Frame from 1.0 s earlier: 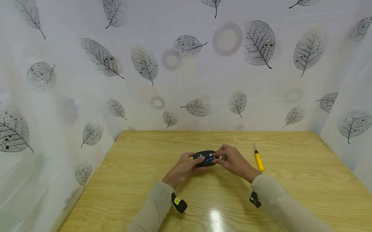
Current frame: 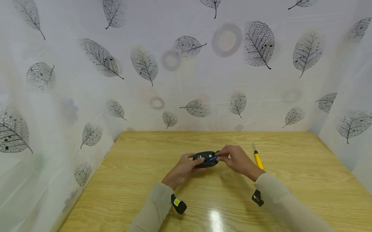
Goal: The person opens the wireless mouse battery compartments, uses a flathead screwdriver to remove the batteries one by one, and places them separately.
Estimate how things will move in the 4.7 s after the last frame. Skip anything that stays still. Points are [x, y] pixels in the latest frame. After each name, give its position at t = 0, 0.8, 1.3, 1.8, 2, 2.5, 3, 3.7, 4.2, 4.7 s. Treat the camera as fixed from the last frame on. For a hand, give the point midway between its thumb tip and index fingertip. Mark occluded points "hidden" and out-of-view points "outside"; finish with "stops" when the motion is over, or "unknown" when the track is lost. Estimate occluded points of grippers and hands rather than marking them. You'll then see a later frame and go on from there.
black wireless mouse: [205, 159] [204, 159] [205, 159] [204, 159] [204, 159] [204, 159] [204, 159] [202, 164] [200, 169] [199, 171]
blue battery: [213, 159] [228, 153] [234, 157] [236, 157] stops
left hand: [202, 157] [199, 157] [200, 157] [200, 157] [200, 156] [199, 156] [199, 157] [198, 161] [196, 166] [195, 168]
right hand: [217, 158] [232, 153] [237, 156] [240, 158] [241, 159] [242, 160] [242, 160] [242, 157] stops

